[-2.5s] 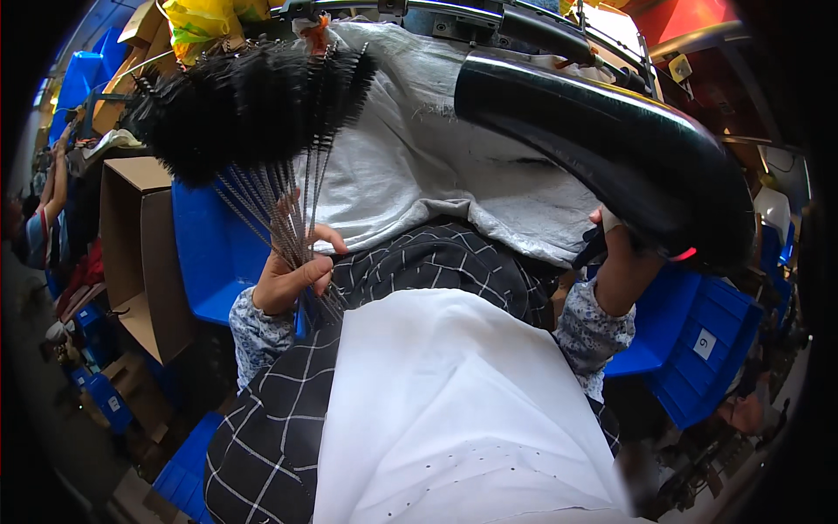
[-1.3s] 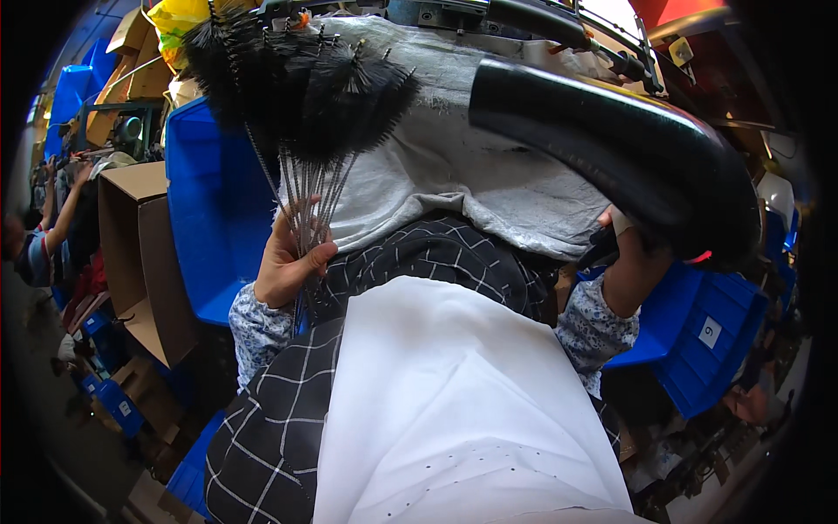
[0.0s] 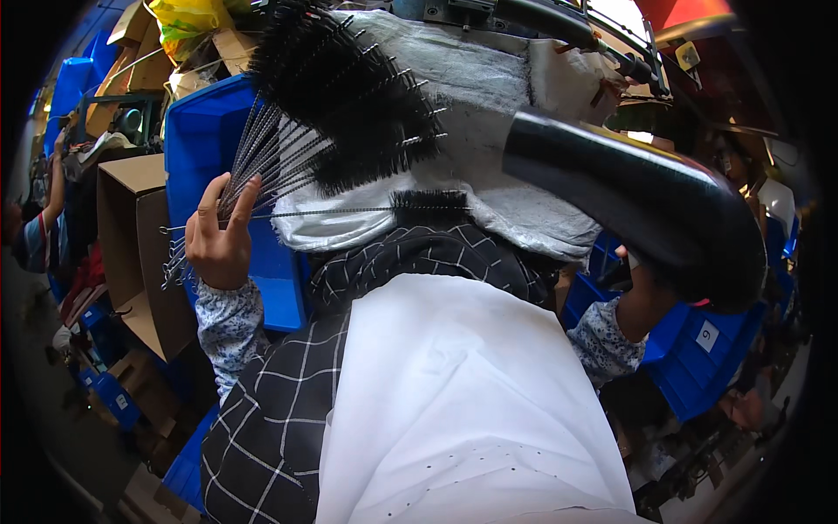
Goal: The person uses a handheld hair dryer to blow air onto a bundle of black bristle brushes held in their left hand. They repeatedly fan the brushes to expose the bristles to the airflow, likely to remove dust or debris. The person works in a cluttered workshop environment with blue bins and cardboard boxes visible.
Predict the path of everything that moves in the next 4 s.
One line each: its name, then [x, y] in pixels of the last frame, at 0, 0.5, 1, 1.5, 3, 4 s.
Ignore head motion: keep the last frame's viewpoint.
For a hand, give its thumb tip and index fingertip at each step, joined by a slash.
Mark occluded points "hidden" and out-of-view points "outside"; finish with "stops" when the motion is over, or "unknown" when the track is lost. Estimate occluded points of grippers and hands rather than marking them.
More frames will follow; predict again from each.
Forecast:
black hair dryer: [661, 207] [660, 206] [667, 172] [654, 173] [657, 162] [651, 126]
bundle of black bristle brushes: [314, 138] [283, 139] [313, 153] [290, 153] [248, 114] [156, 126]
left hand: [235, 200]/[252, 179] [220, 199]/[230, 180] [219, 187]/[229, 164] [204, 187]/[206, 157] [249, 189]/[230, 155] [214, 155]/[183, 135]
right hand: [643, 233]/[660, 218] [623, 232]/[665, 214] [634, 218]/[672, 200] [621, 225]/[650, 212] [626, 212]/[650, 193] [616, 185]/[650, 163]

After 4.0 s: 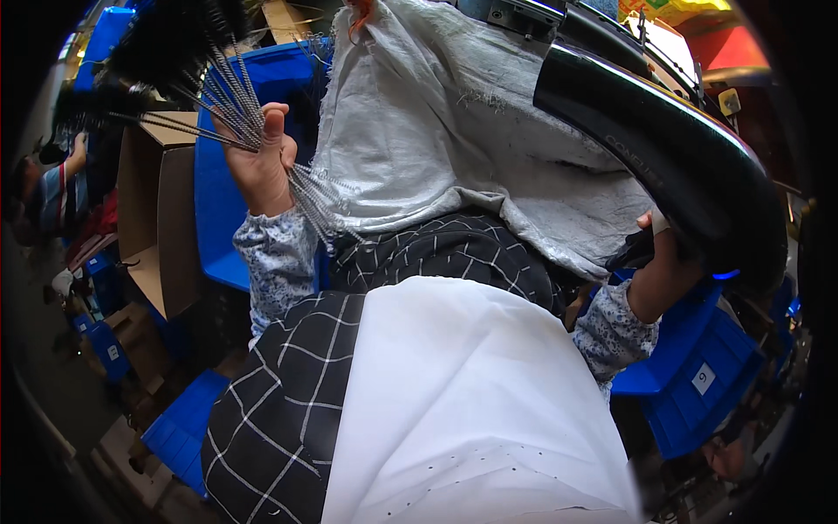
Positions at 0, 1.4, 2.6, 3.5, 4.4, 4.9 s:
black hair dryer: [687, 164] [697, 191] hidden [731, 190] [702, 136] [681, 166]
bundle of black bristle brushes: [209, 79] [356, 125] stops
bundle of black bristle brushes: hidden [282, 81] [328, 82] [270, 184] [130, 142] [267, 154]
left hand: [273, 116]/[239, 91] [444, 200]/[452, 190] [313, 64]/[327, 57] [268, 196]/[275, 196] [160, 236]/[188, 257] [311, 221]/[320, 221]
right hand: [650, 212]/[682, 197] [669, 232]/[678, 218] unknown

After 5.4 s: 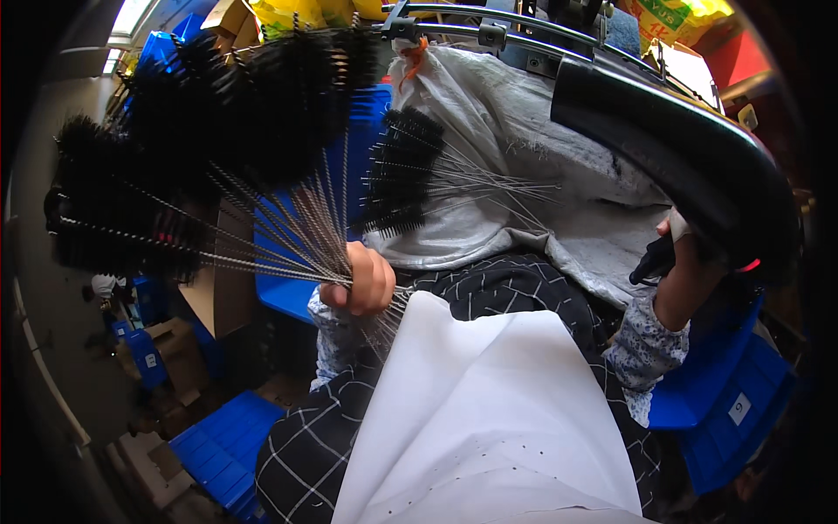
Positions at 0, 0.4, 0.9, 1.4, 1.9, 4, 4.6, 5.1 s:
black hair dryer: [700, 164] [712, 176] [744, 175] [741, 206] [731, 223] [726, 207] [721, 179] [715, 185]
bundle of black bristle brushes: [255, 190] [287, 168] [341, 136] [378, 141] [349, 126] [316, 176] [323, 180] [336, 156]
left hand: [331, 297]/[345, 304] [357, 288]/[362, 301] [381, 251]/[363, 195] [380, 243]/[344, 186] [366, 226]/[341, 197] [268, 225]/[263, 206] [281, 208]/[270, 193] [279, 177]/[274, 161]
right hand: [675, 223]/[681, 207] [696, 230]/[688, 219] [727, 257]/[721, 245] [723, 259]/[720, 245] [711, 254]/[716, 242] [710, 237]/[721, 226] [711, 228]/[723, 215] [709, 227]/[723, 214]

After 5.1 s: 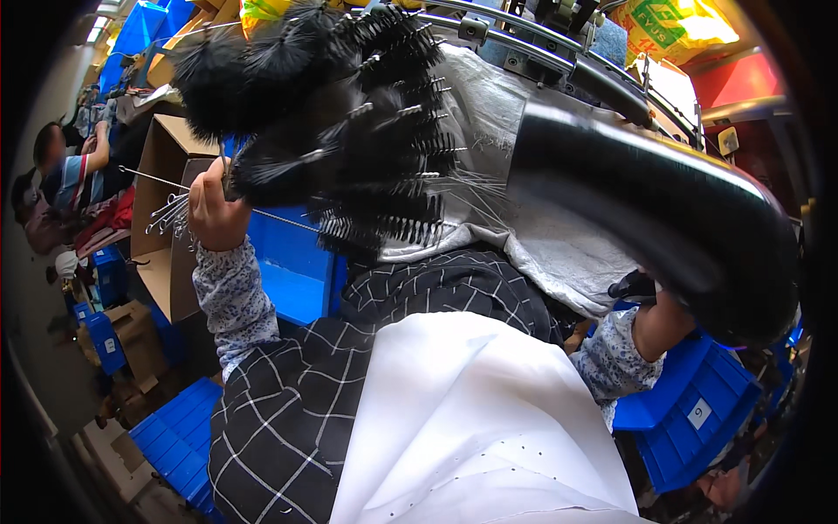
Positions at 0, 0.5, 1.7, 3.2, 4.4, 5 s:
black hair dryer: [687, 216] [683, 206] [668, 161] [674, 133] [680, 105] [670, 149]
bundle of black bristle brushes: [308, 144] [323, 162] [262, 127] [291, 111] [268, 125] [242, 116]
left hand: [248, 167]/[244, 152] [263, 156]/[258, 137] [274, 182]/[257, 159] [330, 209]/[325, 172] [253, 233]/[279, 239] [263, 225]/[288, 175]
right hand: [675, 253]/[690, 244] [667, 239]/[683, 228] [647, 212]/[659, 197] [657, 202]/[664, 184] [664, 184]/[667, 177] [654, 197]/[660, 185]

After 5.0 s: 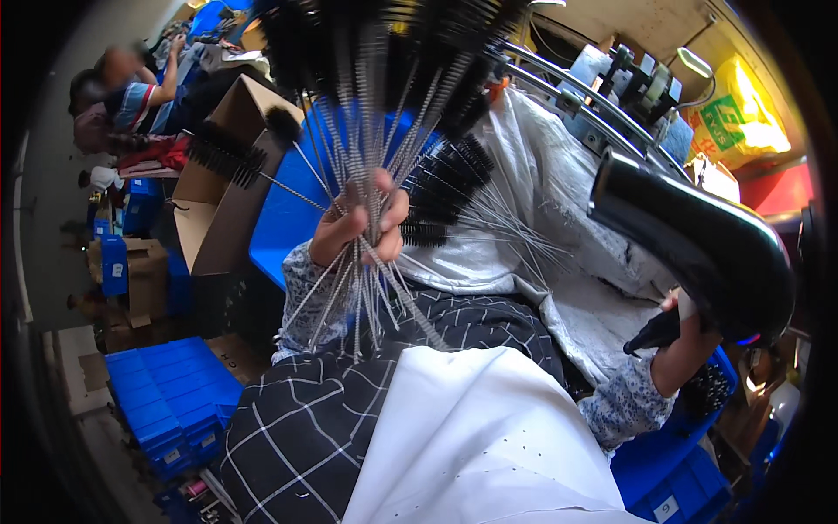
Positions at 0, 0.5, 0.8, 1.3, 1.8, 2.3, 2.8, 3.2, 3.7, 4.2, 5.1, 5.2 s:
black hair dryer: [714, 249] [714, 248] [735, 231] [722, 247] [719, 243] [728, 225] [716, 243] [724, 233] [710, 235] [736, 210] [754, 401] [745, 378]
bundle of black bristle brushes: [367, 105] [316, 107] [316, 117] [339, 147] [359, 154] [353, 155] [342, 162] [345, 154] [286, 94] [350, 110] [363, 59] [396, 52]
left hand: [355, 215]/[392, 176] [356, 185]/[339, 141] [293, 154]/[296, 130] [291, 152]/[319, 139] [325, 160]/[293, 132] [302, 157]/[272, 129] [280, 140]/[285, 125] [283, 134]/[276, 115] [281, 152]/[271, 114] [334, 226]/[360, 212] [338, 168]/[360, 156] [372, 153]/[403, 140]
right hand: [692, 287]/[698, 278] [692, 288]/[696, 278] [693, 279]/[711, 264] [699, 297]/[708, 288] [698, 293]/[706, 284] [696, 276]/[701, 271] [694, 301]/[698, 293] [694, 283]/[701, 274] [683, 281]/[689, 271] [711, 276]/[711, 272] [745, 409]/[734, 395] [740, 384]/[727, 373]

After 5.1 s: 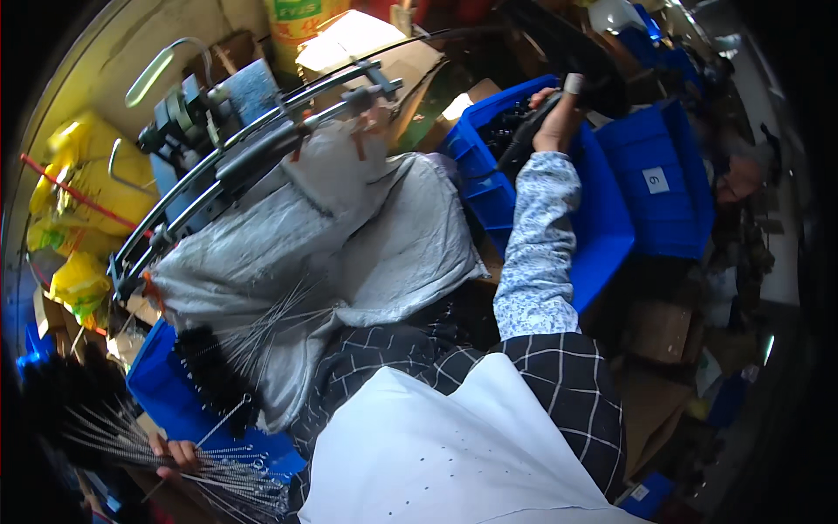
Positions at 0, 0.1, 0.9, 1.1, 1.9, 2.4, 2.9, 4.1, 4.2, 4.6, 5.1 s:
black hair dryer: [576, 59] [548, 64] [360, 50] [360, 50] hidden hidden hidden hidden hidden hidden hidden
bundle of black bristle brushes: [98, 426] [94, 404] [80, 399] [77, 398] [120, 430] [186, 317] [227, 366] stops
single black bristle brush: hidden hidden hidden hidden hidden hidden hidden [294, 114] [274, 100] [266, 96] [262, 98]
single black bristle brush: hidden hidden hidden hidden hidden hidden hidden hidden hidden [160, 418] [167, 401]
left hand: [163, 472]/[161, 449] [157, 445]/[154, 417] [132, 353]/[133, 322] [132, 394]/[128, 360] [184, 403]/[161, 381] [278, 334]/[238, 309] [325, 397]/[307, 371] [194, 420]/[195, 425] [179, 415]/[178, 418] [109, 465]/[106, 453] [112, 446]/[112, 432]
right hand: [578, 76]/[555, 89] [548, 75]/[529, 90] [375, 64]/[398, 61] [419, 71]/[429, 72] [228, 386]/[221, 348] [277, 303]/[253, 283] [290, 323]/[265, 309] [295, 120]/[277, 128] [276, 121]/[275, 111] [255, 103]/[252, 90] [251, 106]/[249, 94]

